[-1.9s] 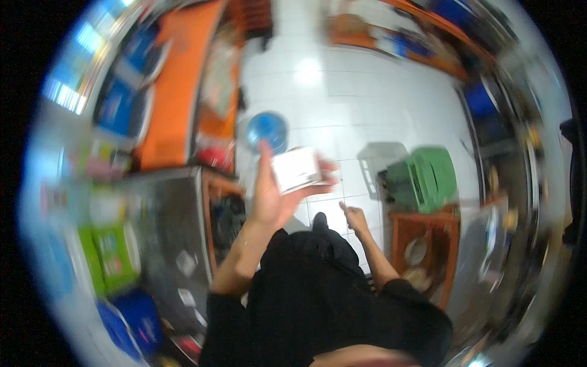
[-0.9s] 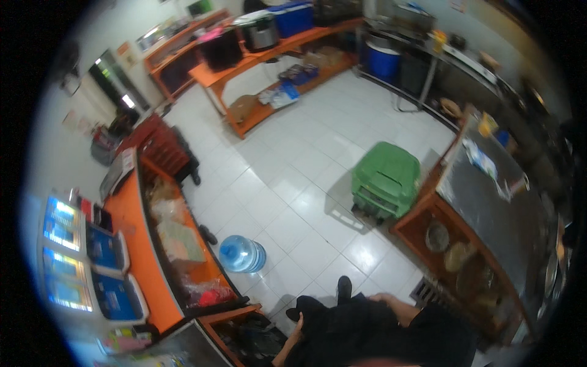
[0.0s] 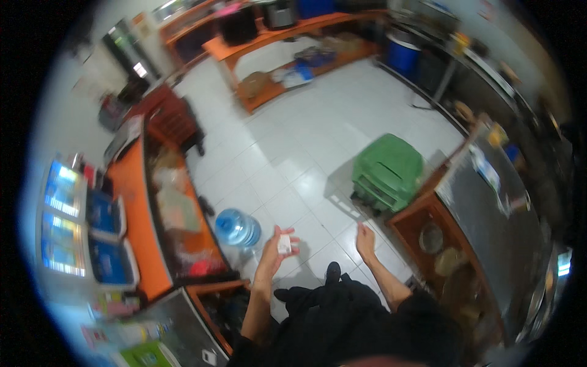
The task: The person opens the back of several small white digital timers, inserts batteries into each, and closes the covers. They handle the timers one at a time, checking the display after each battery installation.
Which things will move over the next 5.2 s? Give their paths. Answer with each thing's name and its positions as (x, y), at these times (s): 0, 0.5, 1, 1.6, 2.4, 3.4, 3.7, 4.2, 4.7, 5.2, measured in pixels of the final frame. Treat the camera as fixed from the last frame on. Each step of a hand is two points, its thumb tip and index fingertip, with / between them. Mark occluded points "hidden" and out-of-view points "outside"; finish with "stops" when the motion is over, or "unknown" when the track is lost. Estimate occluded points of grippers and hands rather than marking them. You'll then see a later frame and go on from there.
small white digital timer: (284, 244) (316, 210) (301, 214) (280, 226) (282, 241) (289, 251) (301, 235) (324, 229) (321, 249) (320, 247)
black and blue battery: hidden hidden hidden (322, 241) (302, 255) (307, 250) hidden hidden hidden hidden
left hand: (274, 233)/(290, 235) (296, 186)/(329, 186) (260, 192)/(315, 175) (228, 231)/(276, 182) (229, 259)/(262, 197) (238, 266)/(276, 215) (272, 235)/(284, 192) (313, 249)/(295, 202) (329, 285)/(294, 225) (330, 282)/(295, 222)
right hand: (360, 228)/(357, 233) (349, 244)/(357, 227) (370, 216)/(359, 220) (323, 250)/(337, 234) (304, 275)/(306, 261) (307, 268)/(308, 256) (315, 261)/(316, 239) (352, 233)/(341, 220) (355, 255)/(341, 229) (339, 258)/(340, 224)

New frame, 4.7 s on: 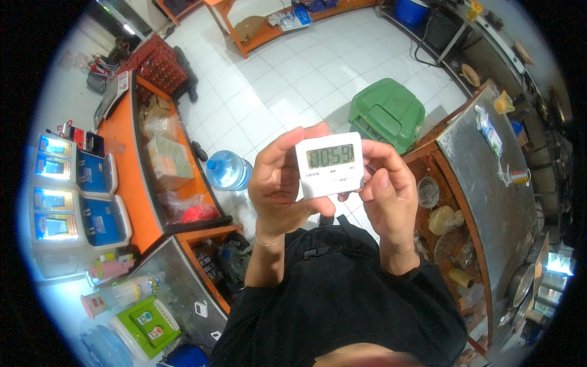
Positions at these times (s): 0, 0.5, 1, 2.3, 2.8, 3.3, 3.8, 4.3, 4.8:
small white digital timer: (330, 165) (329, 163) (308, 159) hidden (324, 175) (327, 180) (324, 181) (341, 179) (341, 176)
black and blue battery: hidden hidden (319, 174) hidden hidden (417, 196) hidden hidden hidden
left hand: (338, 215)/(297, 131) (340, 211)/(298, 128) (235, 143)/(320, 117) (300, 147)/(334, 129) (278, 140)/(346, 141) (266, 145)/(352, 143) (273, 147)/(348, 140) (319, 176)/(320, 132) (335, 197)/(307, 127)
right hand: (374, 175)/(353, 144) (352, 179)/(353, 138) (334, 204)/(350, 178) (326, 228)/(337, 207) (454, 150)/(427, 138) (385, 197)/(408, 190) (326, 245)/(342, 186) (373, 177)/(351, 166) (369, 188)/(350, 165)

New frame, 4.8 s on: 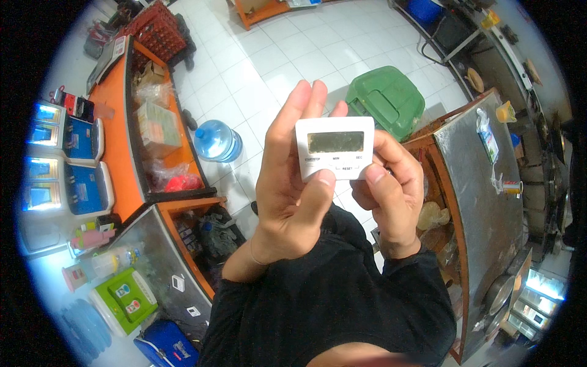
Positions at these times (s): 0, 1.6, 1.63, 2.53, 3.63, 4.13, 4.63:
small white digital timer: (335, 148) (296, 108) (285, 111) (113, 218) (83, 264) (78, 272) (85, 264)
left hand: (326, 170)/(302, 87) (302, 129)/(270, 81) (290, 126)/(256, 82) (105, 219)/(115, 210) (81, 280)/(78, 240) (72, 285)/(81, 245) (81, 279)/(83, 242)
right hand: (365, 166)/(346, 137) (336, 106)/(327, 94) (329, 105)/(321, 93) (127, 219)/(122, 200) (118, 213)/(125, 217) (125, 209)/(130, 213) (101, 254)/(91, 241)

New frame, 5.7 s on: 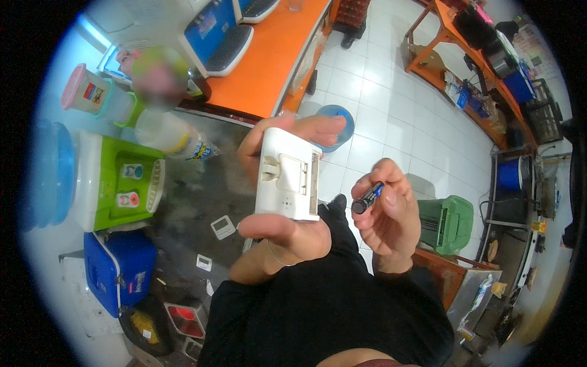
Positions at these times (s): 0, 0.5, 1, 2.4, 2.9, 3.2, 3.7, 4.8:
small white digital timer: (289, 174) (274, 156) (275, 170) (318, 177) (329, 167) (330, 168) (311, 170) hidden
black and blue battery: (368, 197) (322, 208) (336, 195) hidden hidden hidden (315, 193) hidden
left hand: (218, 242)/(288, 113) (206, 214)/(268, 97) (209, 231)/(263, 114) (370, 199)/(301, 120) (362, 176)/(323, 117) (365, 179)/(326, 117) (238, 147)/(343, 139) (274, 125)/(327, 157)
right hand: (392, 189)/(373, 172) (328, 237)/(333, 221) (346, 226)/(359, 211) (373, 183)/(343, 170) (381, 168)/(344, 163) (377, 167)/(344, 164) (335, 219)/(343, 198) (282, 165)/(291, 156)

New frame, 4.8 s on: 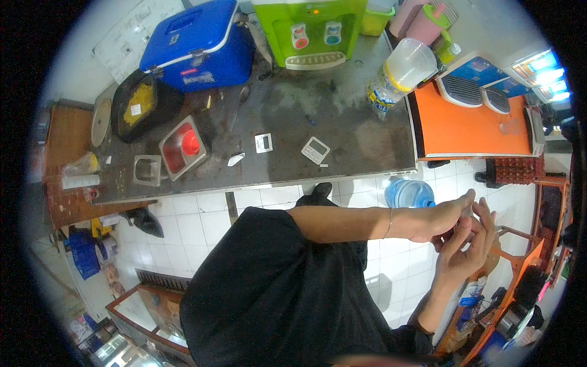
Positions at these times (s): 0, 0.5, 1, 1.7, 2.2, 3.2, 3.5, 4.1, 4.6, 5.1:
small white digital timer: hidden (450, 203) (443, 226) hidden hidden (327, 112) stops
larger white rounded digital timer: (316, 150) (316, 150) (316, 150) (316, 150) (316, 150) (318, 144) (392, 161) (469, 235) (473, 244) (463, 223)
black and blue battery: hidden (450, 215) (451, 244) hidden hidden hidden (420, 241) (436, 290) (439, 292) (442, 267)
red battery: hidden hidden hidden hidden hidden hidden (367, 169) (434, 238) (436, 248) (433, 228)
left hand: (471, 189)/(462, 238) (455, 159)/(473, 206) (465, 181)/(472, 234) (461, 200)/(465, 229) (454, 202)/(447, 238) (326, 147)/(311, 133) (370, 125)/(409, 146) (460, 179)/(484, 215) (456, 190)/(484, 220) (455, 177)/(473, 209)
right hand: (465, 217)/(466, 218) (444, 225)/(463, 228) (436, 259)/(453, 258) (447, 251)/(453, 246) (430, 247)/(447, 236) (390, 225)/(382, 223) (415, 225)/(408, 227) (435, 262)/(450, 259) (442, 266)/(453, 261) (447, 245)/(449, 241)

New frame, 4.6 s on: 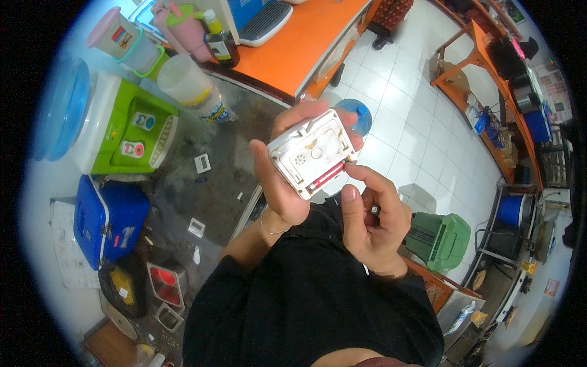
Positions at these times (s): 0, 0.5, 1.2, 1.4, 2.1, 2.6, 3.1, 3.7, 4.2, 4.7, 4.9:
larger white rounded digital timer: (312, 153) (301, 133) (306, 179) (305, 173) (213, 166) (185, 177) (168, 204) (224, 145) (431, 137) (529, 222) (537, 232)
black and blue battery: (374, 210) (362, 179) hidden hidden hidden hidden hidden hidden hidden (488, 236) (499, 241)
red battery: (327, 176) (319, 158) hidden hidden (264, 136) (254, 144) (242, 137) (233, 146) stops
left hand: (239, 142)/(322, 104) (256, 117)/(321, 102) (322, 142)/(345, 158) (315, 136)/(343, 154) (216, 136)/(259, 128) (202, 144)/(243, 137) (181, 174)/(217, 153) (222, 135)/(268, 106) (352, 114)/(404, 111) (487, 181)/(500, 185) (503, 199)/(512, 198)
right hand: (346, 188)/(353, 169) (340, 159)/(341, 152) (312, 213)/(320, 195) (316, 203)/(329, 192) (331, 131)/(331, 135) (256, 145)/(235, 122) (238, 144)/(243, 137) (338, 105)/(335, 110) (404, 191)/(390, 195) (495, 239)/(492, 225) (503, 246)/(502, 234)

